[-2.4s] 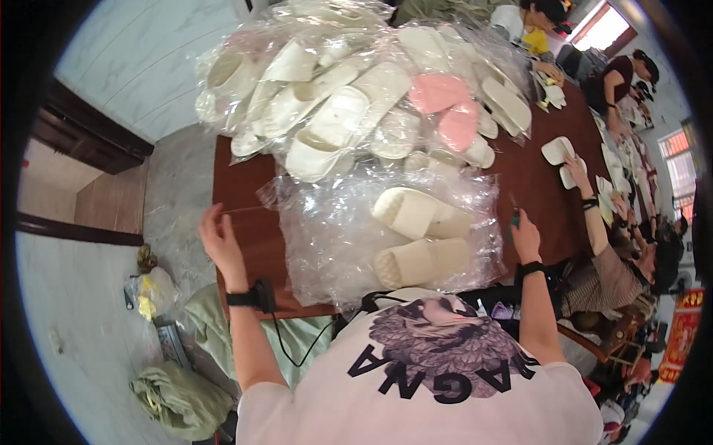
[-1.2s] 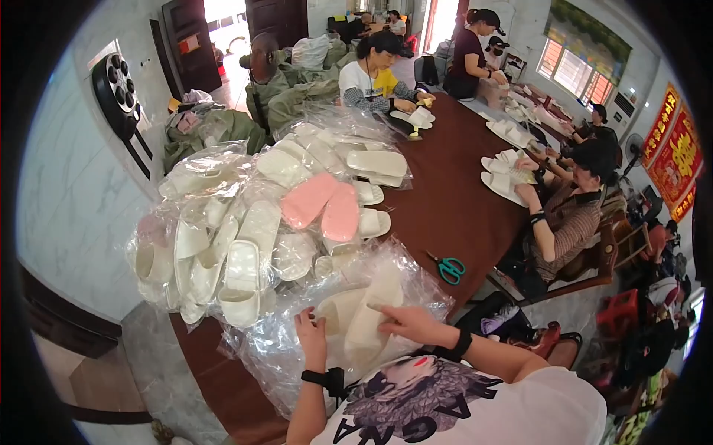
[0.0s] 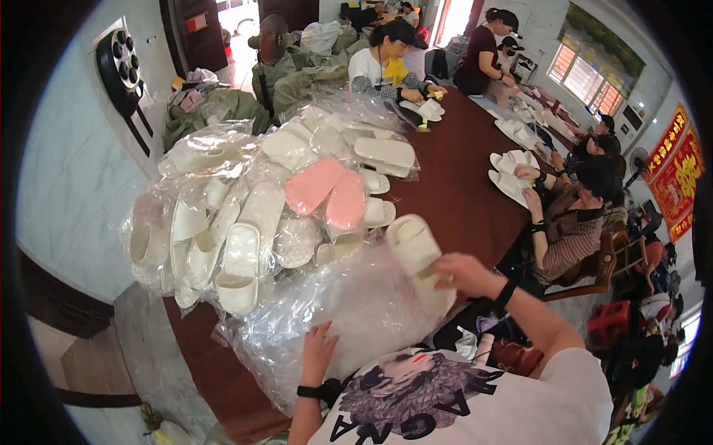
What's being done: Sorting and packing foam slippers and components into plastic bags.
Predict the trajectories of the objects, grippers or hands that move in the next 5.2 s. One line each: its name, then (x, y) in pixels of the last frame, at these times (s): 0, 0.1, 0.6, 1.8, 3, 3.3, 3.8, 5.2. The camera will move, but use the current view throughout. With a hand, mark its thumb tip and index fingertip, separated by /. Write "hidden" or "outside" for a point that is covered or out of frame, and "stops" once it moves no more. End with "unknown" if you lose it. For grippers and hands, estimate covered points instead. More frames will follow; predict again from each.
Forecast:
pair of cream foam slippers: (421, 265) (445, 229) (426, 154) stops
pair of pink foam slippers: (329, 191) (329, 191) (331, 190) (360, 321) (342, 334) (339, 334) (341, 333) (352, 324)
clear plastic bag: (329, 191) (329, 191) (331, 190) (362, 319) (356, 323) (354, 324) (357, 321) (355, 316)
left hand: (334, 336)/(328, 321) (345, 339)/(337, 321) (355, 335)/(346, 315) (314, 330)/(312, 318) (302, 338)/(303, 343) (296, 342)/(301, 342) (294, 343)/(301, 346) (291, 340)/(297, 335)
right hand: (438, 287)/(439, 273) (454, 246)/(455, 233) (351, 230)/(345, 199) (372, 247)/(361, 229) (398, 288)/(403, 270) (398, 281)/(400, 281) (400, 293)/(391, 288) (383, 318)/(379, 311)

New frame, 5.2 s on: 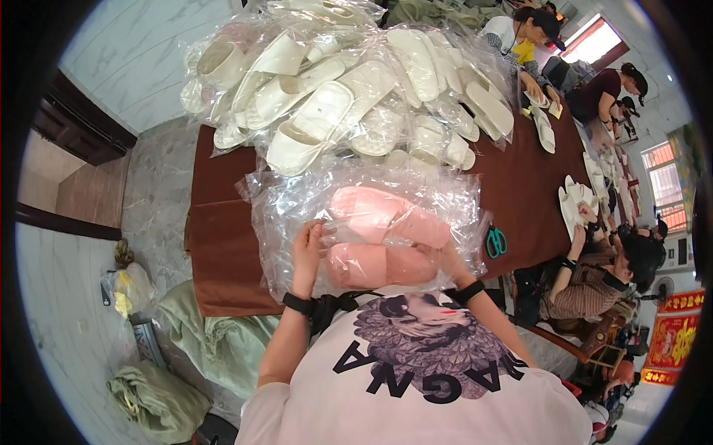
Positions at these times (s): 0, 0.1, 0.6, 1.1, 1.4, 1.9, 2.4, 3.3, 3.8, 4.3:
pair of pink foam slippers: (385, 239) (390, 240) (401, 232) (399, 233) (403, 235) (487, 226) (481, 222) (433, 230) (419, 234) (428, 233)
clear plastic bag: (390, 234) (388, 234) (385, 232) (382, 234) (383, 234) (367, 227) (357, 225) (391, 226) stops
left hand: (316, 226)/(324, 224) (315, 227)/(322, 224) (312, 236)/(313, 233) (313, 238)/(312, 235) (314, 239)/(314, 236) (285, 240)/(286, 240) (300, 244)/(276, 227) (346, 221)/(344, 198) (377, 228)/(368, 226) (372, 226)/(374, 228)
right hand: (416, 249)/(414, 242) (426, 240)/(421, 239) (436, 232)/(432, 236) (440, 248)/(438, 233) (442, 232)/(439, 222) (520, 234)/(517, 231) (512, 234)/(506, 227) (462, 225)/(456, 220) (451, 228)/(450, 227) (487, 239)/(493, 226)

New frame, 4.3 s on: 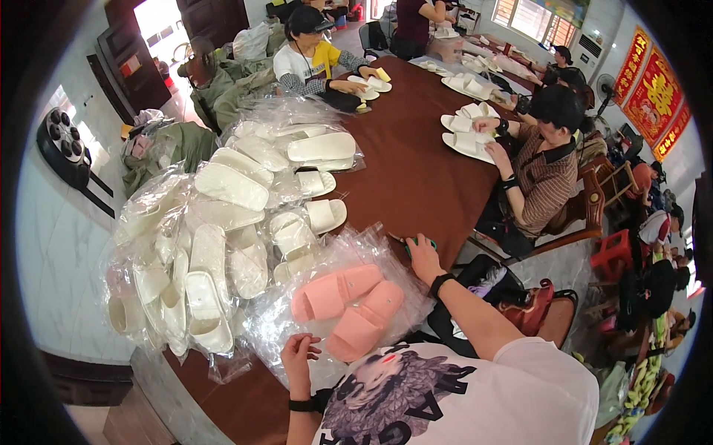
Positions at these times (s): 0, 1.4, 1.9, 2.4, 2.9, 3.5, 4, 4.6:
pair of pink foam slippers: (351, 306) (351, 306) (351, 306) (351, 306) (351, 306) (351, 306) (345, 313) (328, 340)
green-handled scissors: (410, 245) (359, 321) (334, 336) (383, 279) (439, 242) (407, 254) (412, 258) (412, 258)
left hand: (306, 339)/(310, 337) (309, 340)/(314, 336) (314, 344)/(320, 341) (243, 382)/(247, 378) (167, 444)/(166, 439) (287, 363)/(270, 346) (307, 348)/(284, 331) (307, 347)/(284, 331)
right hand: (414, 251)/(409, 238) (363, 317)/(354, 314) (331, 318)/(327, 336) (378, 274)/(372, 267) (430, 246)/(432, 238) (412, 252)/(413, 241) (385, 269)/(385, 264) (356, 309)/(344, 301)

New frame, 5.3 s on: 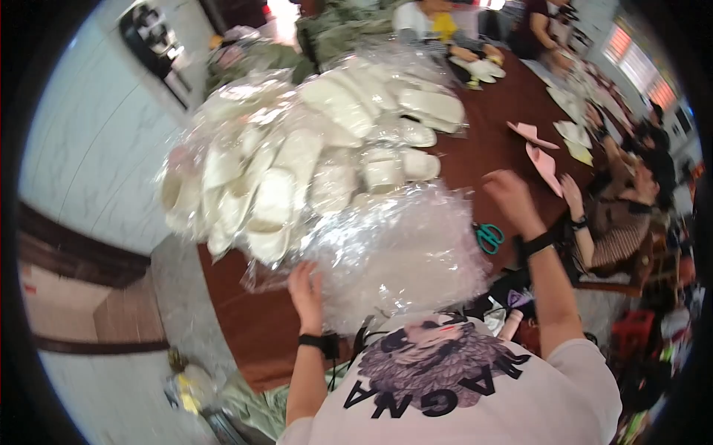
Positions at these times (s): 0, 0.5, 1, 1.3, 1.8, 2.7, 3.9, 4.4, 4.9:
pair of cream foam slippers: (271, 214) (274, 216) (339, 242) (401, 269) (410, 270) (409, 271) (409, 266) (407, 274) (409, 266)
clear plastic bag: (271, 217) (274, 216) (348, 232) (409, 266) (418, 268) (416, 269) (421, 262) (414, 266) (409, 259)
left hand: (320, 277)/(312, 261) (266, 243)/(261, 236) (315, 291)/(312, 283) (378, 316)/(386, 304) (362, 284)/(359, 266) (364, 284)/(360, 266) (364, 281)/(360, 265) (366, 288)/(362, 271) (370, 286)/(361, 267)
right hand: (493, 186)/(491, 180) (429, 278)/(425, 259) (434, 277)/(429, 258) (474, 251)/(471, 246) (487, 276)/(481, 278) (477, 264)/(481, 260) (475, 264)/(465, 259) (436, 287)/(436, 279) (447, 265)/(455, 255)

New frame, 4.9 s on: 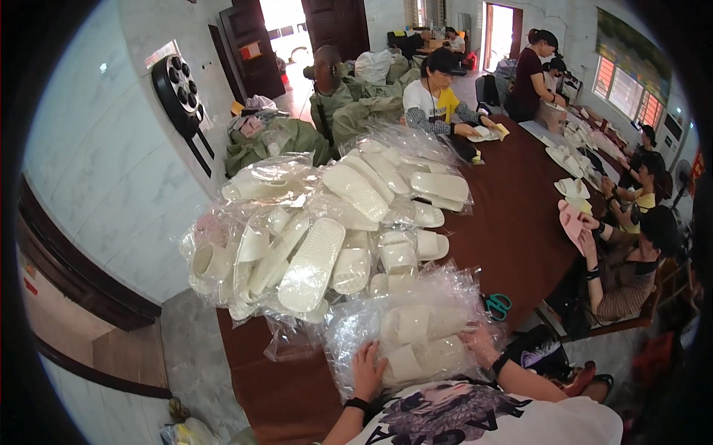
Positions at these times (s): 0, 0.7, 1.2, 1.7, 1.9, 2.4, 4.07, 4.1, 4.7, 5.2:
pair of cream foam slippers: (421, 340) (410, 336) (409, 339) (449, 299) (488, 262) (517, 217) (488, 145) stops
clear plastic bag: (421, 334) (409, 332) (409, 333) (391, 337) (396, 333) (397, 335) (393, 351) (395, 351) (410, 337) (413, 335)
left hand: (385, 360)/(377, 343) (376, 362)/(366, 347) (355, 347)/(357, 351) (329, 367)/(329, 368) (332, 368)/(330, 368) (348, 368)/(317, 368) (346, 402)/(340, 399) (345, 400)/(339, 396) (375, 377)/(350, 361) (406, 375)/(383, 362)
right hand: (457, 336)/(464, 327) (443, 327)/(438, 312) (431, 329)/(429, 313) (481, 271)/(478, 268) (519, 241)/(517, 239) (547, 219)/(547, 219) (359, 293)/(359, 291) (362, 299)/(361, 296) (353, 310)/(350, 306) (373, 346)/(359, 340)

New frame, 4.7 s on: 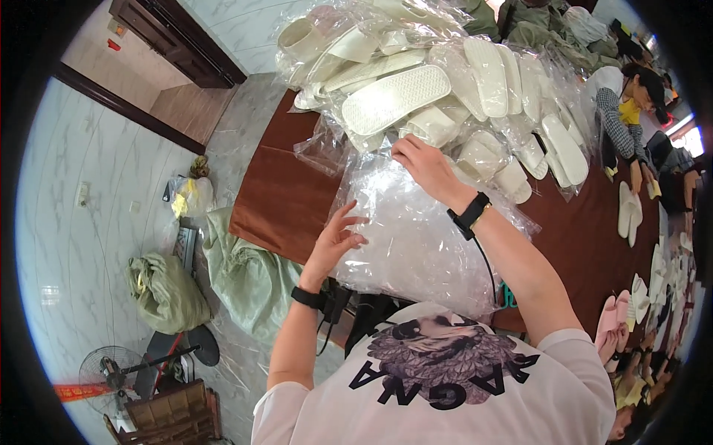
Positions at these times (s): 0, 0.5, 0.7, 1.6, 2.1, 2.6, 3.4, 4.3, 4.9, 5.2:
pair of cream foam slippers: (396, 100) (396, 100) (396, 100) (396, 100) (396, 100) (396, 100) (438, 160) (424, 226) stops
clear plastic bag: (393, 96) (393, 96) (393, 96) (393, 96) (393, 96) (393, 96) (480, 173) (437, 228) stops
left hand: (361, 236)/(355, 204) (387, 262)/(381, 232) (384, 265)/(375, 235) (382, 262)/(372, 233) (378, 216)/(381, 193) (379, 134)/(383, 93) (349, 94)/(369, 93) (389, 176)/(395, 172) (364, 184)/(361, 170) (364, 183)/(366, 174)
right hand: (396, 159)/(396, 154) (384, 208)/(378, 191) (431, 232)/(415, 206) (475, 269)/(464, 256) (428, 289)/(418, 270) (425, 291)/(416, 269) (426, 287)/(424, 265) (496, 278)/(493, 273) (501, 240)/(493, 238) (475, 235)/(479, 234)

